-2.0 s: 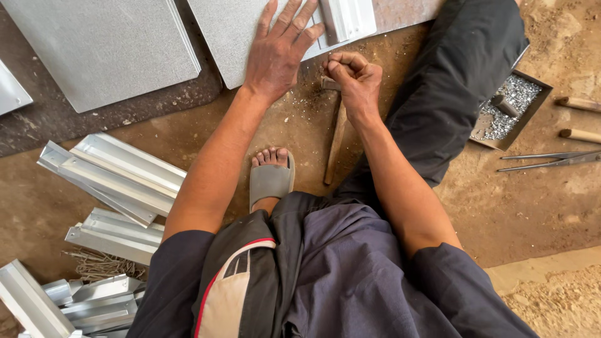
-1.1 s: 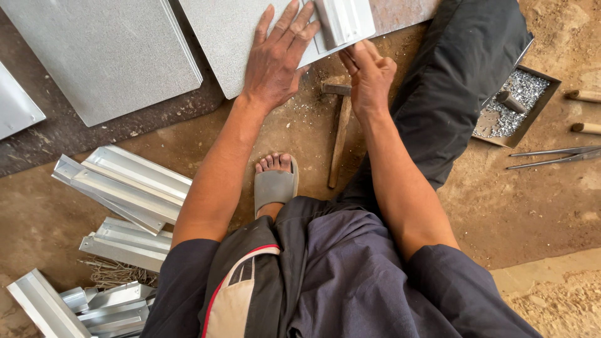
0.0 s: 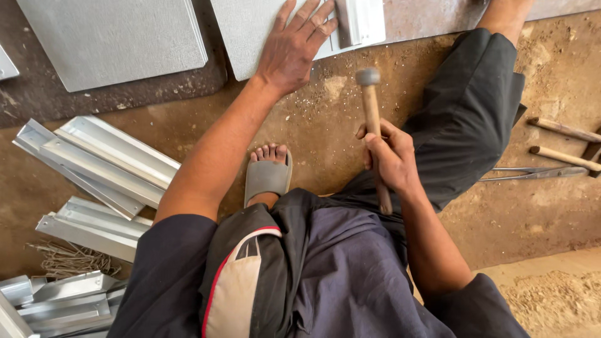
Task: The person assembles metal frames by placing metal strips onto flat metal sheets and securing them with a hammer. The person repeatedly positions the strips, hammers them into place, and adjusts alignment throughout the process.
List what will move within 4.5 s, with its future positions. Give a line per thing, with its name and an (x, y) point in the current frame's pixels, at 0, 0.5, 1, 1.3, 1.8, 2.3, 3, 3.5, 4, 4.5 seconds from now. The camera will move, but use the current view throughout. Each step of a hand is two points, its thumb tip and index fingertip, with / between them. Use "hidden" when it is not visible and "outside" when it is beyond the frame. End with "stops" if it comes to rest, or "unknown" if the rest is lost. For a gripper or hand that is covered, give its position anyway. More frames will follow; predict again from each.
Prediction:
wooden-handled hammer: (374, 124) (370, 85) (366, 76) (386, 82) (385, 95) (369, 100) (345, 123) stops
flat metal sheet with attached strip: (291, 19) (296, 14) (295, 11) (297, 3) (297, 13) (303, 3) outside stops
folded metal strip: (103, 172) (103, 172) (103, 172) (103, 172) (103, 172) (103, 172) (103, 172) (127, 171) (121, 195) (254, 12)
left hand: (303, 45)/(336, 20) (308, 47)/(338, 20) (303, 42)/(337, 16) (305, 45)/(340, 17) (304, 49)/(336, 19) (306, 42)/(338, 17) (148, 109)/(111, 94) (128, 157)/(83, 168) (106, 176)/(63, 185) outside
right hand: (368, 133)/(360, 136) (366, 106)/(366, 125) (368, 99)/(367, 126) (375, 112)/(368, 131) (363, 115)/(361, 126) (369, 110)/(366, 139) (342, 127)/(352, 127) (338, 120)/(350, 129) (349, 110)/(357, 102) (398, 16)/(392, 14)

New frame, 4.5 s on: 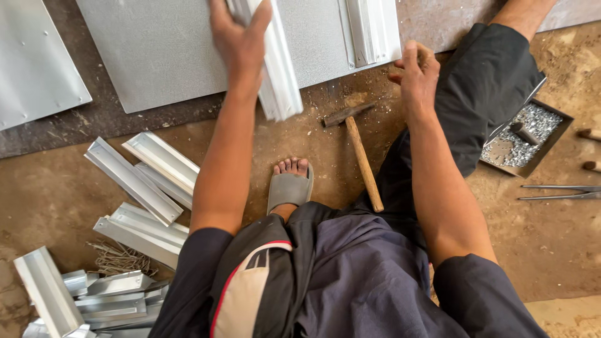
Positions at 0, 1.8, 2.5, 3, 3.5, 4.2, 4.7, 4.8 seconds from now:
flat metal sheet with attached strip: (317, 28) (368, 5) outside outside (376, 7) (375, 15) stops
folded metal strip: (268, 52) outside outside outside (329, 4) (328, 8) (334, 15) (333, 13)
left hand: (271, 11)/outside outside outside outside unknown
right hand: (410, 44)/(406, 42) (350, 65)/(350, 43) (355, 54)/(353, 32) (358, 59)/(354, 38) (359, 61)/(354, 40) (527, 105)/(525, 104) (502, 135)/(499, 135) (511, 137)/(505, 138)

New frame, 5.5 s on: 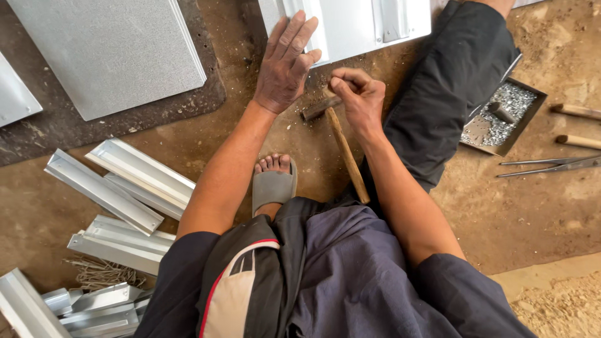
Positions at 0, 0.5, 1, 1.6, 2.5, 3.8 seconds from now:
wooden-handled hammer: (343, 143) (343, 143) (343, 143) (343, 143) (362, 100) (494, 193)
right hand: (334, 79)/(335, 73) (333, 58)/(331, 58) (349, 58)/(347, 58) (337, 90)/(348, 82) (360, 121)/(365, 139) (391, 154)/(380, 154)

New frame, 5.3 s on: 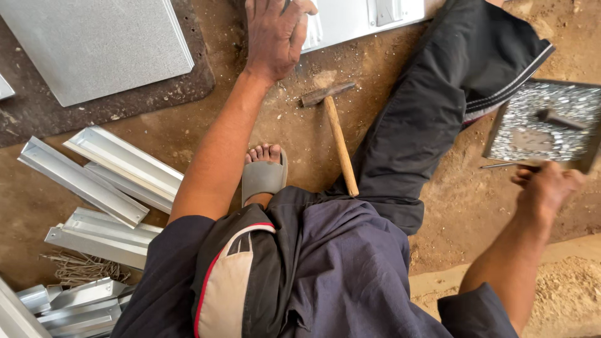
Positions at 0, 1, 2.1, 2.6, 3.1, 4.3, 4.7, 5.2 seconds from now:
flat metal sheet with attached strip: (347, 14) (347, 8) (343, 6) outside outside (336, 9) (333, 11) (341, 9)
folded metal strip: (302, 17) (301, 9) (300, 10) (297, 2) (298, 4) (304, 11) stops
square tray of rivets: (547, 124) (399, 68) (376, 70) stops
left hand: (301, 16)/(310, 12) (300, 16)/(308, 9) (304, 20)/(304, 6) (300, 16)/outside (280, 10)/outside outside outside outside
right hand: (547, 166)/(545, 162) (403, 95)/(403, 106) (347, 90)/(348, 94) (351, 94)/(353, 99) (361, 86)/(363, 86) (299, 53)/(295, 50) (298, 51)/(294, 49) (313, 49)/(324, 32)

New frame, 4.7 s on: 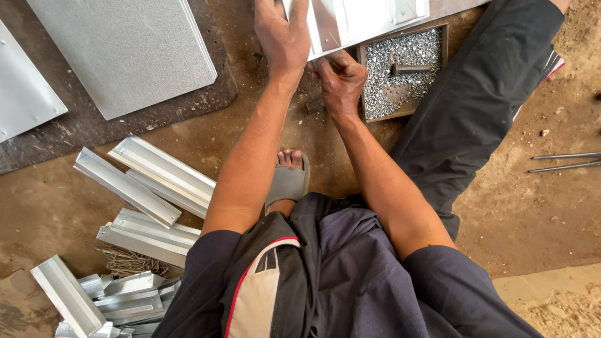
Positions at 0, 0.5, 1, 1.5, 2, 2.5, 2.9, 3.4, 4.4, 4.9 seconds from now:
wooden-handled hammer: (345, 139) (345, 139) (345, 139) (345, 139) (346, 134) (335, 90) (329, 92) (350, 97) (332, 92) (348, 113)
flat metal sheet with attached strip: (355, 14) (363, 12) outside outside outside outside outside stops
folded metal strip: (326, 19) (322, 19) outside outside outside outside (329, 7) stops
right hand: (319, 58)/(315, 55) (333, 56)/(345, 38) (326, 46)/(332, 28) (324, 52)/(334, 40) (350, 149)/(359, 151) (363, 117)/(366, 136) (356, 116)/(362, 130) (366, 119)/(366, 141) (351, 123)/(353, 130) (365, 127)/(362, 153)

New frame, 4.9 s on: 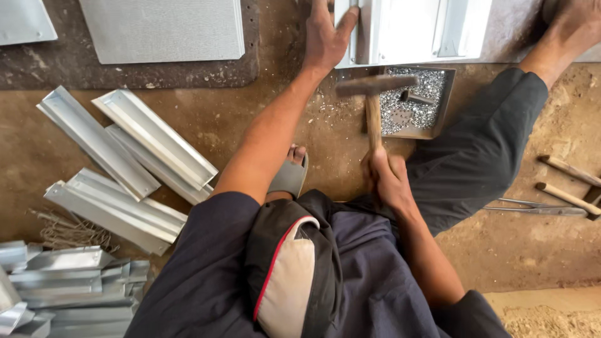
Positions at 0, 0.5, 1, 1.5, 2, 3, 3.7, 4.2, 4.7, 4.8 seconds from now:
wooden-handled hammer: (375, 124) (371, 98) (372, 95) (376, 102) (358, 153) (358, 153) (359, 155) (425, 80) (403, 35) (403, 37)
flat metal sheet with attached strip: (411, 25) (410, 25) (409, 27) (410, 28) (412, 44) outside (408, 5) (408, 3) (405, 7) (405, 7)
folded metal strip: (372, 26) (371, 24) (371, 26) (372, 27) (373, 43) outside outside outside (368, 2) (368, 2)
left hand: (355, 4)/outside (354, 6)/outside (356, 2)/outside (357, 2)/outside (357, 34)/(380, 20) (384, 64)/(386, 46) (368, 71)/(370, 65) (359, 79)/(368, 71) (365, 84)/(366, 45) (368, 24)/outside
right hand: (381, 140)/(369, 163) (372, 124)/(371, 144) (375, 120)/(374, 140) (379, 122)/(374, 145) (384, 129)/(393, 131) (367, 86)/(370, 82) (348, 170)/(357, 171) (409, 115)/(404, 129) (401, 64)/(400, 101) (401, 66)/(400, 102)

